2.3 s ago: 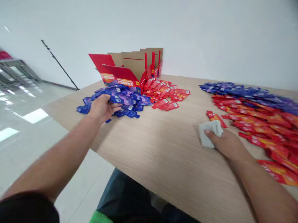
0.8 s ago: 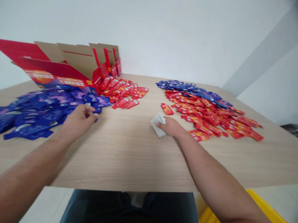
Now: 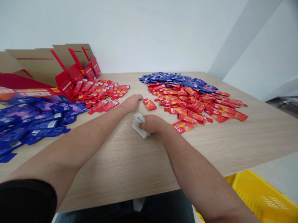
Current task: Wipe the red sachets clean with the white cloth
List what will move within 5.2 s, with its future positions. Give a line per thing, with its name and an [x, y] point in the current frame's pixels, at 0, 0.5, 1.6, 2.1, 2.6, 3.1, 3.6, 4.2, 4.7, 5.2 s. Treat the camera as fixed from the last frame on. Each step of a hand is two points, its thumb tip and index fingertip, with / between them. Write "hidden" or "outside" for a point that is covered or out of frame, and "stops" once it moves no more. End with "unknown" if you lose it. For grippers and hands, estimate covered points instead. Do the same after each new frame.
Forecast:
white folded cloth: [140, 126] [139, 126] [137, 129] [139, 123] [138, 121] [132, 126] [137, 121] [131, 127] [136, 120] [129, 128]
red sachet: [149, 105] [149, 109] [121, 130] [121, 126] [122, 127] [118, 132] [121, 129] [117, 132] [121, 128] [116, 134]
left hand: [139, 102]/[143, 100] [151, 108]/[149, 104] [123, 132]/[122, 126] [119, 124]/[117, 128] [121, 126]/[117, 127] stops
right hand: [139, 126]/[142, 125] [139, 127]/[139, 125] [134, 130]/[135, 126] [133, 121]/[137, 123] [134, 120]/[137, 121] [130, 123]/[134, 122] [133, 121]/[136, 120] [131, 123]/[134, 123] [131, 122]/[135, 121] [129, 124]/[134, 122]

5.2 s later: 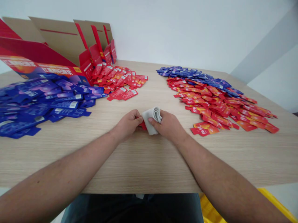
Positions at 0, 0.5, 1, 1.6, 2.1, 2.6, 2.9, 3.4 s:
white folded cloth: [152, 120] [166, 111] [167, 114] [164, 113] [154, 116] [159, 114] [161, 113] [162, 112]
red sachet: [143, 125] [149, 118] [152, 117] [148, 116] [143, 119] [147, 119] [149, 118] [150, 119]
left hand: [146, 118]/[141, 118] [141, 115]/[137, 115] [144, 121]/[146, 120] [144, 114]/[142, 110] [143, 116]/[141, 116] stops
right hand: [154, 116]/[156, 115] [163, 111]/[165, 110] [168, 110]/[160, 111] [161, 112]/[159, 110] [152, 116]/[157, 114] [155, 113]/[158, 113] [155, 114]/[158, 112] [161, 110]/[162, 109]

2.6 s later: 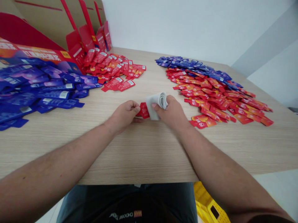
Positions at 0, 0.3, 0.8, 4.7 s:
white folded cloth: [156, 106] [159, 104] [160, 104] [170, 93]
left hand: [141, 108]/[139, 109] [142, 109]/[139, 109] [141, 110]/[138, 109] [154, 96]/[150, 97]
right hand: [152, 105]/[155, 105] [153, 105]/[155, 104] [158, 101]/[160, 101] [163, 101]/[165, 100]

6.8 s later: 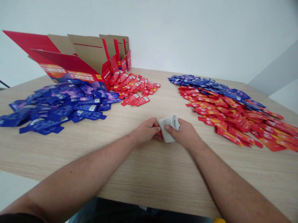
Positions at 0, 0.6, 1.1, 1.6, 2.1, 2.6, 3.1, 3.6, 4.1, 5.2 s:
white folded cloth: [169, 128] [173, 125] [174, 122] [172, 124] [172, 123] [175, 123] [196, 111] [176, 122] [175, 125] [173, 123]
red sachet: [161, 133] [163, 130] [164, 128] [162, 128] [161, 126] [163, 126] [172, 129] [168, 129] [163, 127] [162, 124]
left hand: [162, 129]/[158, 127] [161, 128]/[158, 127] [161, 127]/[157, 126] [163, 126]/[157, 125] [161, 126]/[156, 125] [161, 124]/[156, 124] [157, 128]/[163, 130] [159, 127]/[161, 129] [158, 127]/[156, 115] [159, 124]/[156, 124]
right hand: [169, 125]/[170, 124] [170, 123]/[171, 122] [172, 121]/[173, 120] [169, 122]/[170, 121] [169, 123]/[171, 122] [173, 122]/[173, 120] [192, 108]/[190, 106] [174, 121]/[175, 123] [172, 125]/[173, 126] [169, 122]/[170, 121]

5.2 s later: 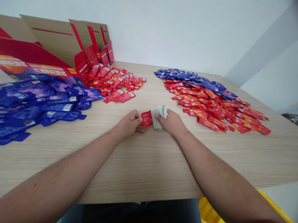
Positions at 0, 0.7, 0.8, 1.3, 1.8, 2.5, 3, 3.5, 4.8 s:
white folded cloth: [159, 116] [163, 114] [156, 119] [155, 118] [154, 119] [166, 111] [169, 109] [167, 111] [163, 113]
red sachet: [147, 119] [150, 121] [146, 123] [145, 121] [144, 122] [150, 120] [151, 118] [135, 105] hidden
left hand: [144, 119]/[140, 119] [146, 122]/[142, 122] [146, 122]/[142, 122] [144, 120]/[140, 119] [145, 122]/[140, 120] [144, 120]/[140, 119] [143, 118]/[139, 118] [124, 101]/[123, 103] [122, 80]/[123, 78]
right hand: [155, 116]/[156, 115] [158, 114]/[159, 112] [155, 116]/[157, 115] [150, 118]/[152, 117] [152, 118]/[154, 116] [163, 111]/[165, 111] [167, 108]/[169, 107] [166, 109]/[167, 108] [162, 109]/[163, 111]

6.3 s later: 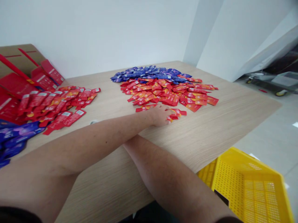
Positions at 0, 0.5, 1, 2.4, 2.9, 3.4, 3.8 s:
white folded cloth: hidden [77, 178] [86, 148] [148, 123] [142, 117] [134, 109] [126, 100]
bunch of red sachets: [173, 115] [140, 119] [131, 145] [113, 161] stops
bunch of red sachets: hidden hidden [126, 105] [147, 98] [138, 128] [134, 152] [126, 147]
left hand: [170, 123]/[174, 114] [134, 128]/[144, 118] [115, 152]/[121, 140] [147, 105]/[148, 95] [137, 136]/[145, 121] [129, 168]/[142, 144] [62, 138]/[66, 131]

